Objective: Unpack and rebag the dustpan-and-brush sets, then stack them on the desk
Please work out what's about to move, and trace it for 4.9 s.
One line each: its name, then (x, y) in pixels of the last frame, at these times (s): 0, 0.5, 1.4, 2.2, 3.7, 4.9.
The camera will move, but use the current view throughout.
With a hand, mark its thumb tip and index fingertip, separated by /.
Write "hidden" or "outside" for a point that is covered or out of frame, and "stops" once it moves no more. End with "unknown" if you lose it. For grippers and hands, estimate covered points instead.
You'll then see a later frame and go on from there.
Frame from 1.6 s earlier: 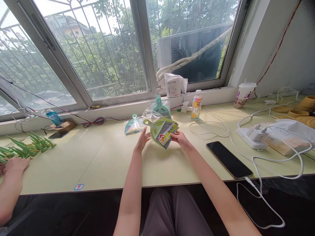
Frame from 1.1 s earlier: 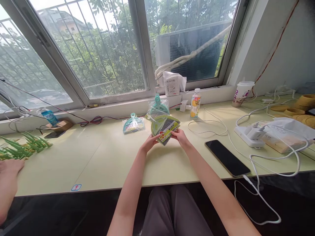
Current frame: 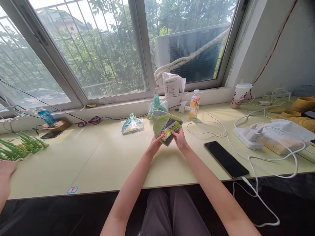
green dustpan-and-brush set: (167, 128) (166, 128) (168, 127) (156, 137) (166, 127) (166, 125)
clear plastic bag: (163, 124) (163, 125) (166, 126) (155, 136) (166, 127) (166, 125)
left hand: (164, 134)/(164, 130) (159, 132)/(163, 131) (165, 134)/(166, 130) (147, 128)/(158, 126) (163, 135)/(162, 129) (161, 133)/(162, 128)
right hand: (171, 130)/(174, 125) (170, 130)/(173, 127) (172, 129)/(174, 127) (165, 136)/(164, 130) (171, 131)/(173, 126) (170, 131)/(173, 127)

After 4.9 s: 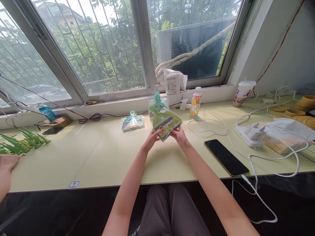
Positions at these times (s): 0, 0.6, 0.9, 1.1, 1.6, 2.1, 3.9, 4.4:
green dustpan-and-brush set: (166, 123) (159, 125) (156, 125) (157, 127) (162, 127) (165, 125) (165, 125) (163, 128)
clear plastic bag: (166, 123) (159, 125) (156, 125) (157, 127) (162, 127) (165, 125) (165, 125) (163, 128)
left hand: (161, 130)/(162, 125) (154, 131)/(153, 127) (148, 131)/(150, 129) (151, 133)/(153, 131) (157, 135)/(157, 131) (160, 140)/(159, 126) (140, 131)/(139, 122) (126, 127)/(125, 128)
right hand: (170, 128)/(173, 125) (173, 130)/(172, 129) (171, 131)/(168, 125) (171, 128)/(170, 129) (172, 128)/(173, 123) (177, 128)/(177, 125) (171, 130)/(175, 125) (169, 131)/(173, 126)

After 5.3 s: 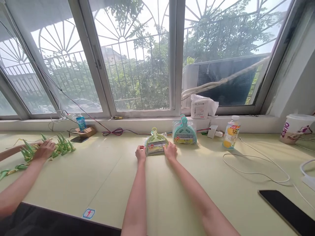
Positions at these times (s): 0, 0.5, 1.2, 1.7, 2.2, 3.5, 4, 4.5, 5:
teal dustpan: (185, 132) (185, 132) (185, 132) (185, 132) (185, 136) (202, 135) (199, 136) (200, 136) (192, 145)
teal hand brush: (185, 133) (185, 133) (185, 133) (185, 133) (185, 136) (201, 135) (199, 136) (199, 136) (192, 146)
colorful label card: (184, 140) (184, 140) (184, 140) (184, 140) (184, 145) (197, 144) (196, 145) (197, 146) (193, 157)
clear plastic bag: (185, 134) (185, 134) (185, 134) (185, 134) (185, 136) (200, 135) (199, 136) (199, 137) (192, 146)
right hand: (165, 146)/(168, 141) (163, 144)/(167, 140) (163, 143)/(167, 138) (174, 142)/(176, 138) (196, 146)/(197, 146) (214, 148)/(213, 148) (212, 148)/(213, 148) (213, 148)/(213, 148) (205, 153)/(205, 151)

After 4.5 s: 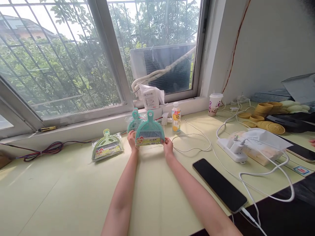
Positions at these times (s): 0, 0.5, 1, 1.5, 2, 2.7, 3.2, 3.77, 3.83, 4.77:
teal dustpan: (150, 130) (140, 143) (133, 150) (143, 151) (143, 158) (152, 149) (136, 160) (145, 167) (144, 167) hidden
teal hand brush: (150, 131) (140, 144) (132, 150) (142, 151) (143, 158) (152, 149) (136, 161) (145, 168) (145, 168) (161, 155)
colorful label card: (149, 141) (142, 156) (136, 160) (147, 161) (148, 164) (156, 156) (148, 164) (182, 149) stops
clear plastic bag: (150, 132) (140, 145) (131, 155) (139, 159) (139, 168) (94, 166) (80, 185) stops
left hand: (138, 134)/(137, 131) (133, 154)/(134, 152) (127, 163)/(128, 160) (137, 168)/(138, 160) (125, 161)/(129, 159) (112, 162)/(122, 160) (125, 160)/(128, 160) (131, 161)/(137, 162) (132, 161)/(138, 162) unknown
right hand: (161, 139)/(162, 138) (153, 148)/(154, 145) (142, 167)/(141, 170) (151, 156)/(155, 151) (150, 157)/(153, 151) (160, 152)/(162, 148) (154, 155)/(154, 161) (164, 151)/(161, 147) (162, 152)/(157, 149) (165, 147)/(163, 151)

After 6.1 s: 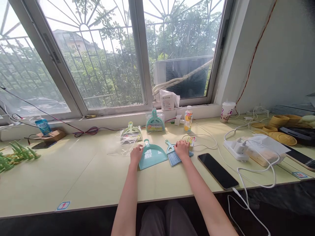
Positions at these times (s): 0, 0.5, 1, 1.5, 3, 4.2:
teal dustpan: (152, 155) (151, 155) (151, 155) (158, 151) (168, 157) (150, 143)
teal hand brush: (175, 155) (175, 154) (176, 155) (172, 153) (168, 158) (151, 143)
left hand: (143, 147)/(144, 147) (141, 143)/(140, 144) (142, 148)/(141, 150) (150, 149)/(148, 153) (154, 152)/(158, 153) (149, 145)/(147, 143)
right hand: (176, 144)/(177, 146) (170, 146)/(175, 147) (173, 148)/(177, 147) (168, 145)/(169, 145) (161, 153)/(162, 152) (182, 147)/(177, 144)

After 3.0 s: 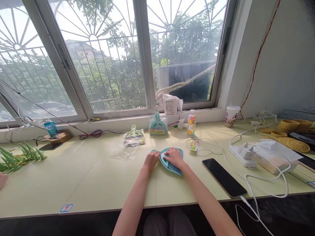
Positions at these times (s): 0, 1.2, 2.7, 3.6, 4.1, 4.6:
teal dustpan: (171, 161) (153, 147) (161, 149) (159, 145) (161, 146) (164, 145)
teal hand brush: (172, 162) (154, 147) (160, 149) (159, 145) (161, 146) (164, 145)
colorful label card: (194, 146) (188, 144) (167, 154) (164, 150) (164, 149) (168, 148)
clear plastic bag: (125, 151) (125, 151) (125, 151) (125, 151) (125, 151) (131, 146)
left hand: (157, 156)/(161, 157) (152, 148)/(150, 147) (155, 147)/(156, 146) (159, 151)/(157, 145) (148, 143)/(153, 144) (133, 156)/(136, 151)
right hand: (164, 157)/(165, 156) (186, 151)/(181, 148) (175, 148)/(175, 148) (167, 146)/(170, 141) (165, 148)/(166, 147) (169, 148)/(170, 146)

